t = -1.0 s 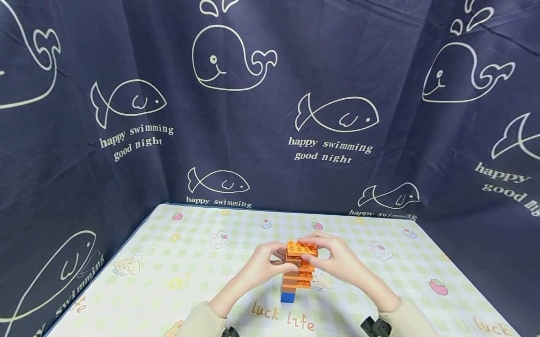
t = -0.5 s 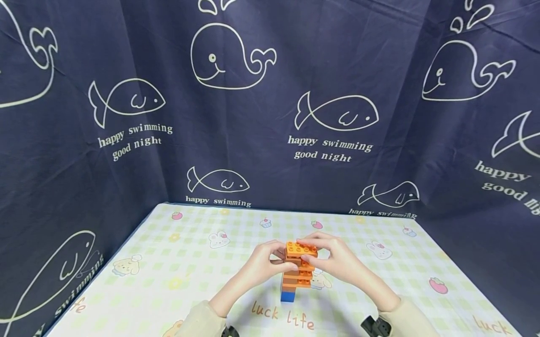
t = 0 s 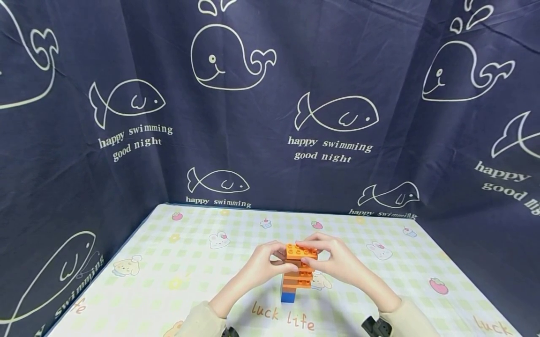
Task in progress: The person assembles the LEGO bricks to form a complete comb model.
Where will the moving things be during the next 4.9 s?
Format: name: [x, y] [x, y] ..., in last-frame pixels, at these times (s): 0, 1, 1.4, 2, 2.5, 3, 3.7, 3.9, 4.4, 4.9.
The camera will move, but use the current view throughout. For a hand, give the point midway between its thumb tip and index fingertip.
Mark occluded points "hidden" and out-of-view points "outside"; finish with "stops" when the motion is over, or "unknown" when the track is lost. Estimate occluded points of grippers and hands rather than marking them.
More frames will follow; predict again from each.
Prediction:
left hand: [302, 262] [302, 262] [301, 263] [301, 263] [300, 263] [297, 266] [294, 255] [290, 252] [288, 252] [286, 257]
right hand: [304, 254] [304, 254] [302, 256] [304, 257] [309, 253] [312, 256] [315, 247] [310, 244] [307, 246] [305, 249]

